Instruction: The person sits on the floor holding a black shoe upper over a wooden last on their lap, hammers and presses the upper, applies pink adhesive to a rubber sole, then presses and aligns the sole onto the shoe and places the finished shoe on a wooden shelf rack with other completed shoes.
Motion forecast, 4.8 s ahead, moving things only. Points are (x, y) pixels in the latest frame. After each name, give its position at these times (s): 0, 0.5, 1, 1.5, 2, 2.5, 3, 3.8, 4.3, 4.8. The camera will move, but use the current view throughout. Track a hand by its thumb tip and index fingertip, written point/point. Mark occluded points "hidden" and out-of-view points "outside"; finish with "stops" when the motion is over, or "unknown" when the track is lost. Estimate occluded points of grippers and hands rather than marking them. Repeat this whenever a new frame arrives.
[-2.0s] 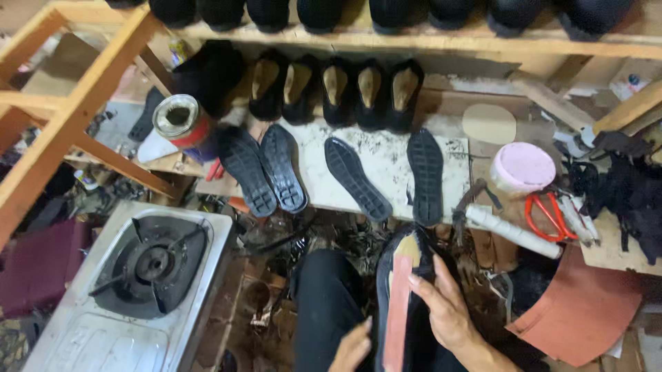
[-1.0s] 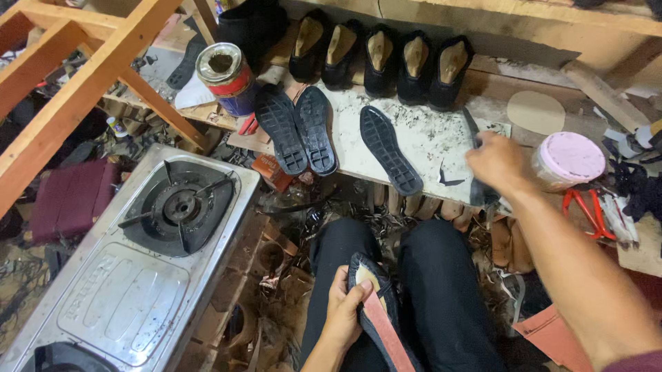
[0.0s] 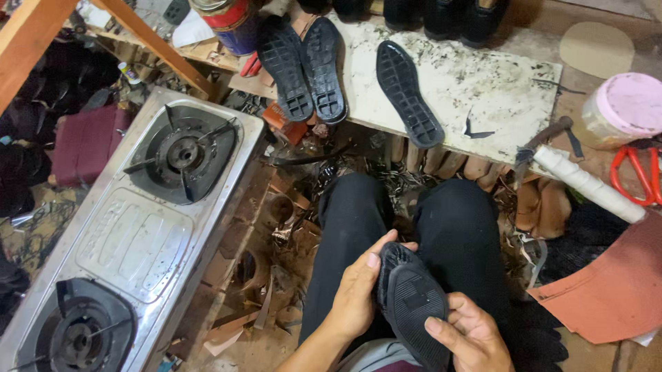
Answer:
black shoe upper on wooden last: (398, 289) (398, 288) (403, 293) (396, 294) (392, 305) (386, 313) (387, 315) (387, 318) (388, 319) (419, 265)
black rubber sole: (417, 310) (415, 311) (409, 327) (396, 333) (385, 342) (372, 344) (375, 341) (376, 345) (376, 348) (426, 299)
left hand: (372, 252)/(395, 234) (374, 269)/(397, 244) (383, 293)/(388, 258) (357, 296)/(359, 263) (355, 312)/(355, 295) (342, 311)/(341, 302) (352, 321)/(358, 298) (357, 330)/(363, 312) (360, 326)/(359, 316) (390, 313)/(384, 287)
right hand: (430, 320)/(424, 307) (429, 323)/(423, 307) (423, 337)/(417, 322) (407, 344)/(405, 324) (397, 350)/(391, 335) (384, 353)/(391, 347) (395, 346)/(396, 345) (393, 347)/(394, 343) (389, 348)/(391, 344) (467, 290)/(471, 251)

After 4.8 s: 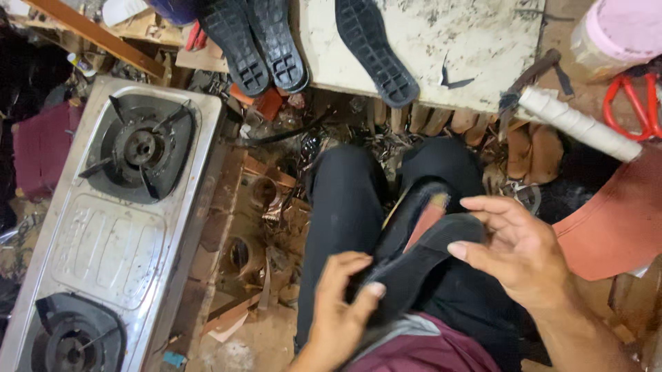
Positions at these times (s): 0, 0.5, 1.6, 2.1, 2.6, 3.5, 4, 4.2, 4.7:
black shoe upper on wooden last: (405, 232) (407, 222) (415, 219) (412, 218) (414, 254) (390, 270) (361, 301) (362, 305) (362, 309)
black rubber sole: (416, 267) (413, 263) (416, 241) (416, 263) (413, 294) (390, 305) (359, 330) (361, 333) (358, 336)
left hand: (378, 286)/(369, 260) (396, 243)/(389, 216) (403, 219)/(391, 178) (410, 248)/(405, 211) (415, 277)/(412, 218) (382, 292)/(368, 260) (348, 335)/(341, 302) (347, 336)/(339, 309) (348, 329)/(338, 319)
right hand: (458, 252)/(461, 210) (424, 232)/(423, 210) (430, 235)/(439, 219) (436, 262)/(442, 237) (430, 287)/(440, 262) (410, 304)/(415, 280) (385, 337)/(384, 323) (378, 339)/(379, 330) (376, 345)/(377, 331)

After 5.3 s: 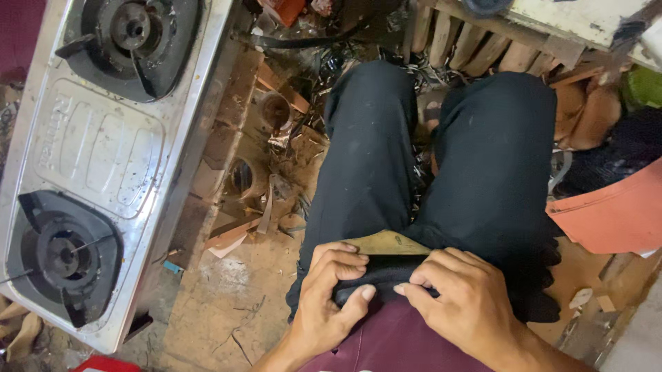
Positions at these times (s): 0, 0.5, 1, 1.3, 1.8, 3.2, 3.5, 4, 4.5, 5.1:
black shoe upper on wooden last: (387, 263) (396, 260) (397, 257) (417, 260) (438, 259) (454, 276) (457, 278) (449, 288) (438, 287) (440, 294)
black rubber sole: (383, 289) (399, 284) (400, 281) (413, 282) (432, 286) (450, 291) (453, 301) (448, 307) (455, 312) (455, 321)
left hand: (370, 290)/(360, 274) (378, 281)/(361, 257) (381, 286)/(364, 261) (389, 292)/(407, 239) (422, 283)/(437, 240) (442, 311)/(455, 267) (440, 303)/(455, 267) (432, 315)/(453, 282) (429, 323)/(449, 290) (424, 334)/(447, 304)
right hand: (400, 288)/(419, 289) (426, 284)/(445, 279) (424, 270)/(443, 266) (439, 291)/(448, 265) (435, 275)/(453, 270) (446, 296)/(462, 277) (461, 307)/(473, 283) (456, 309)/(474, 301) (448, 321)/(468, 294) (469, 331)/(475, 306)

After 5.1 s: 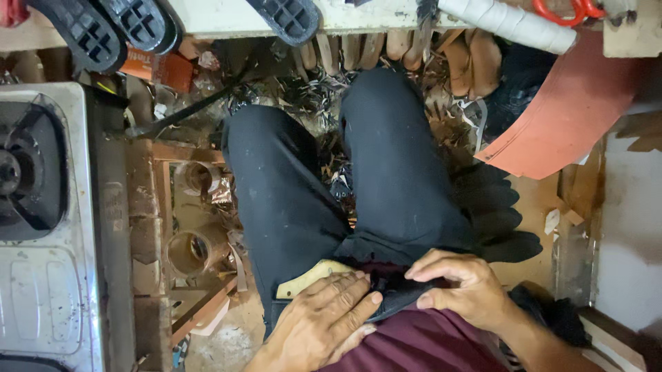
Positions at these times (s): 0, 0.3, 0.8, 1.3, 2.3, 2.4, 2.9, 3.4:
black shoe upper on wooden last: (378, 284) (361, 265) (359, 233) (361, 233) (334, 250) (311, 252) (307, 283) (322, 276)
black rubber sole: (398, 304) (358, 261) (326, 240) (329, 239) (321, 262) (310, 274) (307, 310) (327, 298)
left hand: (370, 330)/(375, 295) (326, 257)/(327, 216) (323, 217)/(251, 132) (278, 152)/(309, 142) (292, 250)/(259, 226) (290, 273)/(260, 246) (307, 322)/(284, 283) (310, 315)/(281, 281)
right hand: (421, 304)/(418, 280) (440, 267)/(394, 207) (375, 263)/(379, 203) (381, 258)/(370, 199) (358, 249)/(353, 218) (332, 272)/(328, 241) (321, 302)/(331, 289) (361, 287)/(356, 257)

